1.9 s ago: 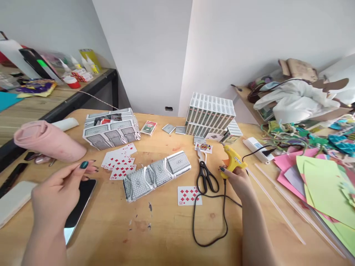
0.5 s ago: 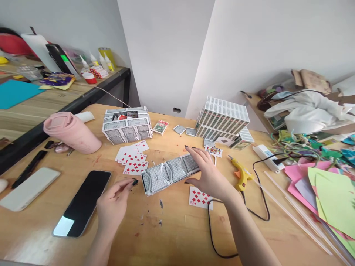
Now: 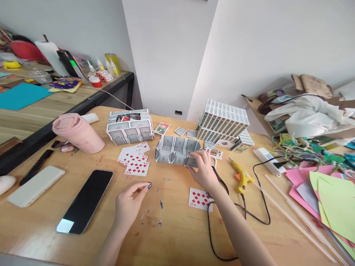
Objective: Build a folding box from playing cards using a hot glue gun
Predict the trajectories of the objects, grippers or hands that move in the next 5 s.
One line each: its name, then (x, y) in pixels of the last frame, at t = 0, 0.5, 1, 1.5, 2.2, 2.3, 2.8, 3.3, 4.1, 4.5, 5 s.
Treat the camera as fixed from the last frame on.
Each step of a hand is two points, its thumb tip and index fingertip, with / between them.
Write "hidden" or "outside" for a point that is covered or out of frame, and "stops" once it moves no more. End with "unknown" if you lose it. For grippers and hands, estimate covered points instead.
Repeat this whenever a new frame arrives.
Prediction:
ten of diamonds playing card: (200, 199) (200, 199) (200, 199) (199, 199) (204, 185) (207, 183) (208, 172) (213, 157) (209, 155) (216, 153) (208, 157)
left hand: (147, 186)/(149, 186) (172, 186)/(169, 193) (174, 181)/(172, 184) (172, 183)/(175, 184) (183, 166)/(189, 165) (187, 163)/(191, 164) (185, 160)/(191, 165) (190, 158)/(191, 159) (193, 158)/(188, 161) (190, 157)/(193, 156) (197, 157)/(193, 158)
right hand: (192, 165)/(188, 154) (177, 189)/(172, 188) (187, 176)/(183, 185) (202, 202)/(199, 192) (202, 178)/(199, 176) (206, 176)/(200, 177) (206, 173)/(201, 168) (205, 160)/(203, 155) (200, 158)/(206, 154) (208, 154)/(207, 149) (207, 157)/(201, 153)

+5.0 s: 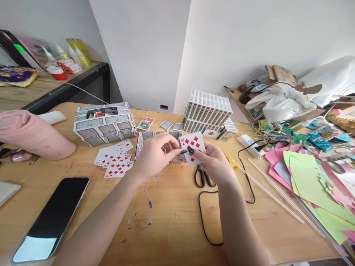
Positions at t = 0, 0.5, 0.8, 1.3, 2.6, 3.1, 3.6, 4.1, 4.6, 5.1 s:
open gray playing-card box: (159, 143) (159, 143) (159, 143) (161, 143) (161, 144) (162, 143) (161, 142) (162, 144) (160, 140) (166, 139)
ten of diamonds playing card: (192, 148) (201, 149) (188, 154) (183, 156) (183, 154) (180, 154) (181, 155) (180, 155) (178, 149) (191, 160)
left hand: (182, 150)/(178, 151) (178, 165)/(177, 173) (171, 156)/(178, 156) (171, 154)/(181, 155) (172, 160)/(173, 163) (174, 156)/(168, 165) (173, 159)/(169, 167) (174, 160)/(171, 167) (176, 150)/(176, 153) (182, 155)/(183, 153)
right hand: (192, 149)/(187, 145) (200, 155)/(198, 150) (194, 154)/(192, 156) (193, 153)/(190, 156) (187, 155)/(187, 157) (187, 156)/(186, 159) (187, 157)/(183, 161) (186, 157)/(182, 159) (194, 139)/(188, 148) (189, 152)/(186, 149)

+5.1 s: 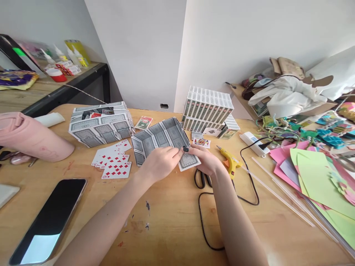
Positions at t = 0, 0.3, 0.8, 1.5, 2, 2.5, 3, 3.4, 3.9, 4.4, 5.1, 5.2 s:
open gray playing-card box: (160, 139) (160, 138) (159, 137) (159, 135) (170, 135) (168, 138) (170, 138) (161, 137) (153, 125) (154, 123) (154, 137) (155, 141)
ten of diamonds playing card: (189, 160) (188, 164) (187, 165) (181, 157) (180, 145) (175, 145) (178, 143) (170, 132) (172, 133) (173, 134) (162, 125) (159, 123)
left hand: (179, 155)/(181, 153) (179, 157)/(184, 150) (177, 164)/(187, 154) (174, 158)/(176, 165) (173, 145)/(175, 143) (169, 138)/(168, 144) (166, 143)/(166, 147) (156, 138)/(154, 145) (158, 142)/(156, 150) (158, 144)/(160, 150) (152, 137)/(152, 140) (151, 133)/(150, 137)
right hand: (187, 152)/(184, 149) (186, 161)/(182, 145) (184, 161)/(179, 145) (178, 157)/(174, 146) (185, 143)/(191, 147) (181, 146)/(184, 147) (189, 142)/(190, 141) (190, 156)/(185, 150) (175, 163)/(168, 154) (172, 161)/(165, 154) (178, 160)/(169, 154) (186, 155)/(177, 148)

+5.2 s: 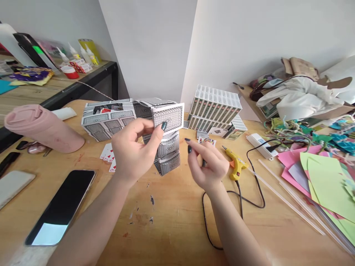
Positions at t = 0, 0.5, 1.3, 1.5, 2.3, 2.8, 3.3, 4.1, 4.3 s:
open gray playing-card box: (164, 135) (172, 150) (171, 148) (170, 148) (177, 152) (176, 151) (170, 138) (171, 134) (177, 124)
ten of diamonds playing card: (168, 118) (168, 120) (166, 119) (165, 119) (178, 126) (175, 125) (171, 119) (175, 123) (187, 132)
left hand: (160, 127)/(159, 131) (164, 127)/(162, 132) (162, 125)/(160, 131) (162, 125)/(159, 130) (173, 132)/(173, 136) (170, 131)/(171, 133) (166, 128)/(165, 133) (169, 131)/(167, 135) (177, 138)/(175, 143)
right hand: (193, 151)/(185, 143) (198, 140)/(199, 143) (196, 143)/(199, 143) (196, 143)/(199, 139) (176, 164)/(179, 139) (179, 161)/(179, 140) (177, 157)/(174, 143) unknown

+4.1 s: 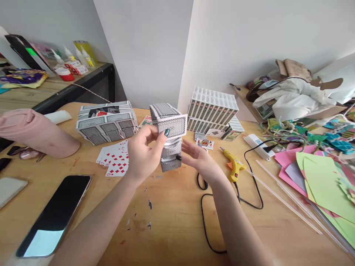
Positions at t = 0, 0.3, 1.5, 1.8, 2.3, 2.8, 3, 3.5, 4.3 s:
open gray playing-card box: (169, 137) (174, 128) (168, 120) (181, 130) (189, 163) (179, 170) (178, 171) (177, 172) (182, 169)
ten of diamonds playing card: (172, 127) (184, 136) (175, 146) (176, 145) hidden hidden hidden hidden hidden
left hand: (166, 135)/(165, 138) (175, 142)/(172, 147) (181, 144)/(173, 140) (180, 145)/(171, 139) (173, 138)/(174, 135) (159, 149)/(162, 146) (158, 151)/(161, 147) (156, 155)/(161, 149) (160, 152)/(164, 145)

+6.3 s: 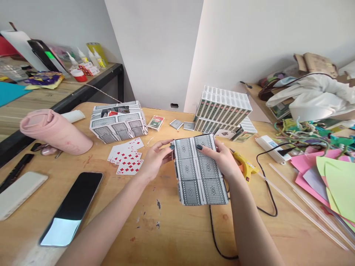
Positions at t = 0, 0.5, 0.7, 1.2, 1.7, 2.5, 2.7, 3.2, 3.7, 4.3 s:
left hand: (173, 148)/(174, 141) (176, 148)/(175, 140) (176, 148)/(175, 140) (176, 150)/(176, 140) (175, 153)/(176, 142) (177, 152)/(179, 142) (178, 154)/(183, 146) (178, 157)/(185, 149) (179, 156)/(185, 150) (179, 154)/(184, 147)
right hand: (200, 147)/(202, 143) (202, 147)/(203, 142) (202, 146)/(203, 142) (203, 147)/(204, 143) (204, 149)/(205, 143) (203, 149)/(205, 142) (202, 150)/(205, 142) (201, 151)/(205, 143) (202, 151)/(205, 144) (204, 152)/(209, 140)

